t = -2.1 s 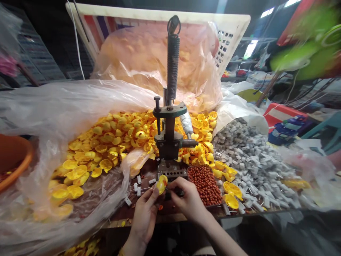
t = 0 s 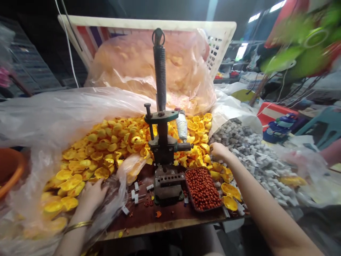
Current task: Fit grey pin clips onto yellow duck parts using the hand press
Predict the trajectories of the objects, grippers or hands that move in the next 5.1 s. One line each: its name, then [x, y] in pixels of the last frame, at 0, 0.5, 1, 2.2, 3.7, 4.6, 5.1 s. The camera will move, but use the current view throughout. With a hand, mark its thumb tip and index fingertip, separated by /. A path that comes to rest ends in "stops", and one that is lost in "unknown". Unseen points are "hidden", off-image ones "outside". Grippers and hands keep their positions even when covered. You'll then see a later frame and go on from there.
yellow duck part: hidden [120, 182] [154, 194] [152, 191] [163, 172] hidden hidden
grey pin clip: hidden [210, 151] hidden [149, 199] [162, 174] hidden hidden
right hand: [212, 152]/[209, 151] [208, 152]/[211, 154] [168, 197]/[161, 195] [195, 176]/[195, 181] [190, 135]/[188, 142] [206, 138]/[207, 140] [212, 159]/[211, 157]

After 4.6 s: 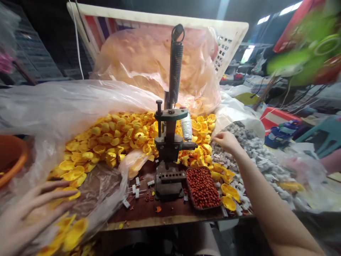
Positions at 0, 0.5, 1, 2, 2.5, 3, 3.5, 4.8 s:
cloth-wrapped press lever: [186, 126] [186, 126] [186, 126] [186, 126] [186, 126] [186, 126] [186, 126] [200, 104]
yellow duck part: hidden [115, 163] [118, 182] [162, 186] [155, 179] [161, 181] [160, 182] [167, 169]
grey pin clip: hidden hidden [214, 151] [179, 173] [156, 188] hidden hidden [163, 171]
right hand: [209, 138]/[210, 141] [213, 159]/[212, 158] [211, 154]/[214, 150] [165, 199]/[164, 203] [191, 181]/[190, 185] [170, 190]/[165, 188] [167, 189]/[164, 187] [207, 91]/[198, 106]

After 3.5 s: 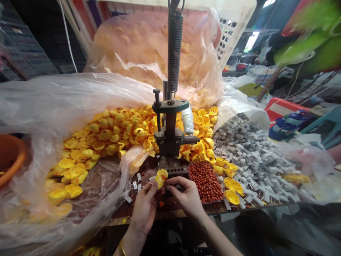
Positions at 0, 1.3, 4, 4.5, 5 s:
cloth-wrapped press lever: [188, 119] [202, 93] [187, 119] stops
yellow duck part: [161, 178] [168, 165] hidden hidden hidden
yellow duck part: hidden hidden hidden [130, 186] [159, 190]
left hand: [158, 181]/[160, 178] [167, 170]/[170, 170] [100, 150]/[100, 154] [128, 172]/[127, 176] [155, 184]/[154, 187]
right hand: [168, 185]/[165, 183] [211, 77]/[201, 95] [222, 155]/[220, 153] [225, 150]/[224, 149] [219, 150]/[218, 150]

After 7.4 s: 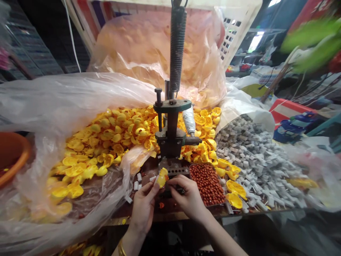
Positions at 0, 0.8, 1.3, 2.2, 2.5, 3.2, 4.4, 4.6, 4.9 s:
cloth-wrapped press lever: [189, 120] [189, 120] [201, 101] [189, 120] [189, 120] [189, 120] [189, 107] [190, 117] [190, 117]
yellow duck part: [162, 178] [167, 165] [163, 164] hidden hidden hidden hidden hidden hidden
yellow duck part: hidden hidden hidden [104, 167] [119, 173] [158, 190] [156, 176] [154, 175] [154, 178]
grey pin clip: [160, 176] [166, 168] [161, 163] hidden hidden hidden hidden hidden hidden
grey pin clip: hidden hidden hidden [217, 146] [208, 165] hidden hidden hidden hidden
left hand: [161, 183]/[160, 178] [169, 171]/[171, 169] [167, 162]/[168, 163] [106, 171]/[103, 164] unknown
right hand: [170, 188]/[164, 188] [192, 99]/[188, 106] [202, 67]/[192, 81] [216, 145]/[217, 148] [211, 164]/[203, 160] [168, 190]/[164, 178] [195, 91]/[186, 104] [201, 103]/[196, 112] [208, 176]/[204, 179]

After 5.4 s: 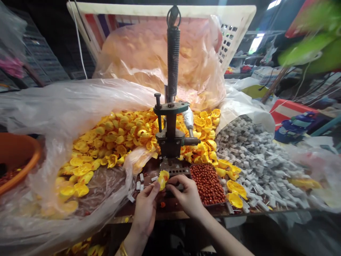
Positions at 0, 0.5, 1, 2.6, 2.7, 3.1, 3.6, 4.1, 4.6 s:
yellow duck part: [163, 179] [163, 179] [169, 164] hidden hidden hidden hidden hidden hidden
yellow duck part: hidden hidden hidden [111, 167] [119, 168] [163, 176] [166, 176] [167, 175] [156, 171]
grey pin clip: hidden hidden hidden hidden hidden [194, 168] [173, 189] [171, 186] [158, 179]
left hand: [160, 183]/[162, 183] [162, 182]/[164, 181] [170, 169]/[171, 168] [117, 168]/[110, 174] unknown
right hand: [169, 185]/[168, 186] [169, 182]/[169, 185] [195, 116]/[190, 123] [231, 158]/[227, 158] [229, 153]/[227, 154] [196, 170]/[194, 160] [177, 187]/[171, 184] [177, 187]/[169, 184] [200, 173]/[198, 174]

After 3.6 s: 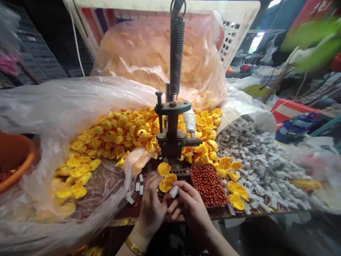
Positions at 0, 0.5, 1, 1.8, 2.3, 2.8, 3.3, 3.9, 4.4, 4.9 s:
cloth-wrapped press lever: [190, 121] [190, 121] [190, 121] [190, 121] [190, 121] [190, 121] [190, 121] [201, 100] [189, 121] [189, 122]
yellow duck part: [166, 178] [167, 176] [156, 173] [165, 176] [164, 177] [164, 176] [164, 165] [171, 165] [159, 173] hidden
grey pin clip: [174, 191] [172, 188] [158, 180] hidden hidden hidden [163, 167] [169, 168] [156, 175] hidden
left hand: [165, 188]/[162, 178] [165, 187]/[164, 176] [160, 184]/[160, 174] [163, 181]/[164, 177] [162, 182]/[163, 177] [162, 181]/[163, 177] [167, 170]/[168, 167] [166, 171]/[171, 173] [154, 178]/[156, 179] unknown
right hand: [178, 189]/[172, 186] [177, 189]/[169, 186] [201, 174]/[199, 175] [171, 183]/[168, 184] [170, 185]/[167, 185] [170, 184]/[167, 184] [176, 171]/[179, 173] [201, 72]/[189, 86] [191, 102]/[190, 108] [223, 146]/[220, 145]

